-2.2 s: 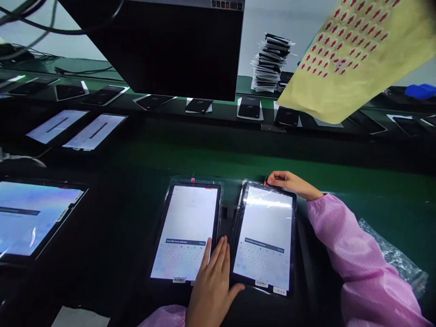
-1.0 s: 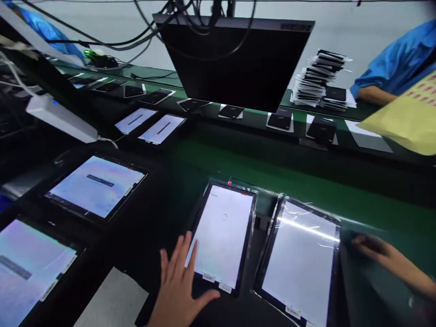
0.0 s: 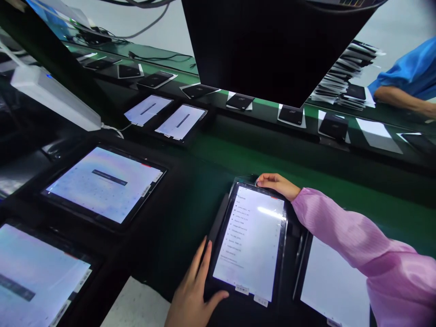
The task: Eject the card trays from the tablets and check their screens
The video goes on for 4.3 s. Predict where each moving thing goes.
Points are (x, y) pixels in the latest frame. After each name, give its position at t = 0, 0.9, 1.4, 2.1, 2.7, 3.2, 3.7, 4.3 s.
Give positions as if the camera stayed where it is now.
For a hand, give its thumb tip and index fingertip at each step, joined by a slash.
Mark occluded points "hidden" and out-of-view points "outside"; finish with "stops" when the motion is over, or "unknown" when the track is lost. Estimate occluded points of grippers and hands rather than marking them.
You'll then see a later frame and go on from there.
black foam tray: (292, 265) (321, 181) outside stops
tablet with protective film: (250, 242) (289, 150) (396, 187) stops
tablet with protective film: (337, 283) (354, 169) outside stops
black foam tray: (164, 117) (164, 117) (182, 118) (336, 229) (309, 218) (298, 304) (296, 324) (296, 324)
tablet with protective film: (148, 110) (148, 110) (161, 110) (291, 186) (278, 185) (253, 274) (248, 280) (248, 280)
tablet with protective film: (181, 122) (181, 122) (201, 122) (344, 240) (322, 228) (338, 311) (338, 322) (338, 322)
left hand: (217, 284)/(207, 244) (254, 155)/(248, 151) (211, 140)/(204, 137) (364, 308)/(341, 299) (357, 316)/(337, 302) outside (255, 239)/(260, 223) (252, 292)/(258, 274)

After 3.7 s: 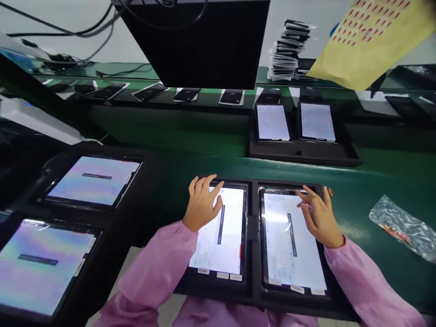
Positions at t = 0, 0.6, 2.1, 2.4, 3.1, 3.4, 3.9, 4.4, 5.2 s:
tablet with protective film: (220, 229) (220, 229) (220, 229) (220, 231) (197, 254) (191, 255) (180, 256) (179, 254) (185, 250)
thin metal ejector pin: hidden hidden (301, 212) (290, 213) (227, 214) hidden hidden hidden hidden
left hand: (217, 196)/(223, 185) (220, 232)/(226, 222) (220, 197)/(225, 188) (212, 190)/(215, 188) (183, 226)/(203, 232) (199, 227)/(186, 223) (185, 202)/(173, 207) stops
right hand: (305, 209)/(302, 209) (301, 245)/(298, 242) (303, 214)/(300, 213) unknown

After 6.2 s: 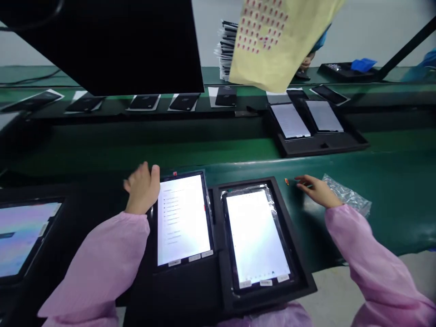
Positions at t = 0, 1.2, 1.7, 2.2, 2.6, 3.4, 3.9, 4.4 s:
tablet with protective film: (256, 236) (282, 255) (287, 264) (286, 267) (285, 272) (281, 271) (280, 264) (278, 263)
left hand: (157, 164)/(160, 164) (268, 223)/(291, 225) (284, 246)/(299, 244) (291, 231)/(272, 234) (282, 241)/(267, 250) (276, 226)/(260, 238) (271, 218)/(257, 227) (269, 214)/(255, 224)

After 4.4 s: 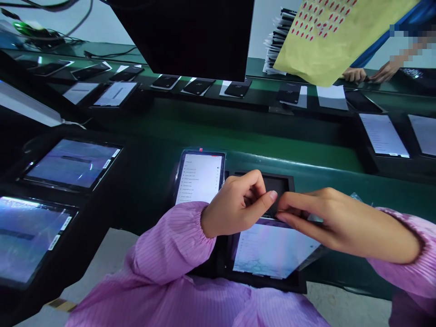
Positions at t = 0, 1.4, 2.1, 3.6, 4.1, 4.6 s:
black foam tray: (225, 238) (225, 238) (225, 238) (255, 129) (271, 131) (271, 131)
tablet with protective film: (199, 189) (199, 189) (199, 189) (234, 112) (251, 115) (251, 115)
tablet with protective film: (272, 248) (258, 204) (258, 204) (273, 116) (294, 119) (294, 119)
flat black foam tray: (97, 94) (97, 94) (97, 94) (97, 94) (100, 86) (142, 112)
tablet with protective film: (80, 92) (80, 92) (80, 92) (80, 92) (72, 82) (99, 96)
tablet with protective film: (115, 94) (115, 94) (115, 94) (115, 94) (119, 82) (157, 109)
left hand: (277, 197)/(262, 202) (181, 224)/(172, 195) (177, 223)/(172, 194) (201, 118)/(199, 117) (145, 102)/(149, 105) (192, 143)/(191, 140)
right hand: (283, 218)/(285, 223) (201, 150)/(204, 151) (196, 151)/(203, 152) (272, 151)/(276, 154) (189, 105)/(190, 108) (224, 118)/(222, 121)

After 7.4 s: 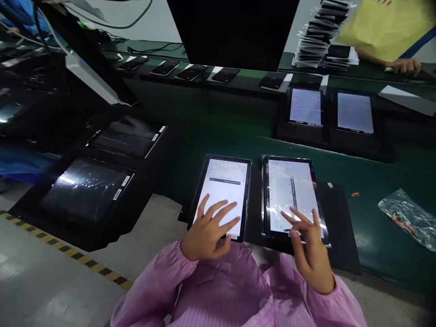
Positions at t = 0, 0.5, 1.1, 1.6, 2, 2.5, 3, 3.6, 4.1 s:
tablet with protective film: (223, 197) (223, 197) (223, 197) (223, 197) (223, 197) (223, 197) (223, 197) (216, 186) (207, 174)
thin metal ejector pin: (325, 222) (331, 209) (288, 197) (290, 210) (312, 223) hidden hidden (273, 142) hidden
left hand: (228, 234)/(238, 221) (202, 179)/(209, 167) (201, 194)/(212, 188) (202, 223)/(216, 214) (217, 239)/(229, 228) (220, 235)/(229, 227) (219, 236)/(227, 230) (210, 132)/(219, 145) (202, 145)/(210, 152)
right hand: (295, 235)/(293, 234) (330, 212)/(334, 220) (285, 203)/(286, 202) (288, 215)/(291, 215) (313, 227)/(317, 230) (313, 181)/(311, 184) (306, 178)/(306, 181) (270, 142)/(273, 145) unknown

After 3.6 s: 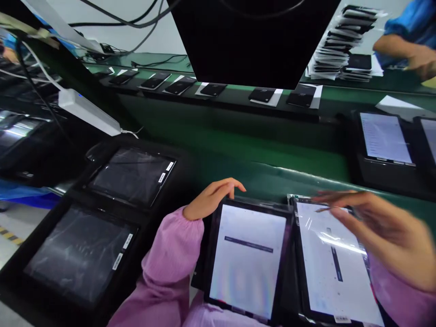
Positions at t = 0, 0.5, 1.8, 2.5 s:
tablet with protective film: (247, 259) (249, 284) (231, 260) (229, 257)
left hand: (234, 183)/(243, 194) (240, 238)/(253, 251) (224, 204)/(220, 202) (225, 204)/(223, 202)

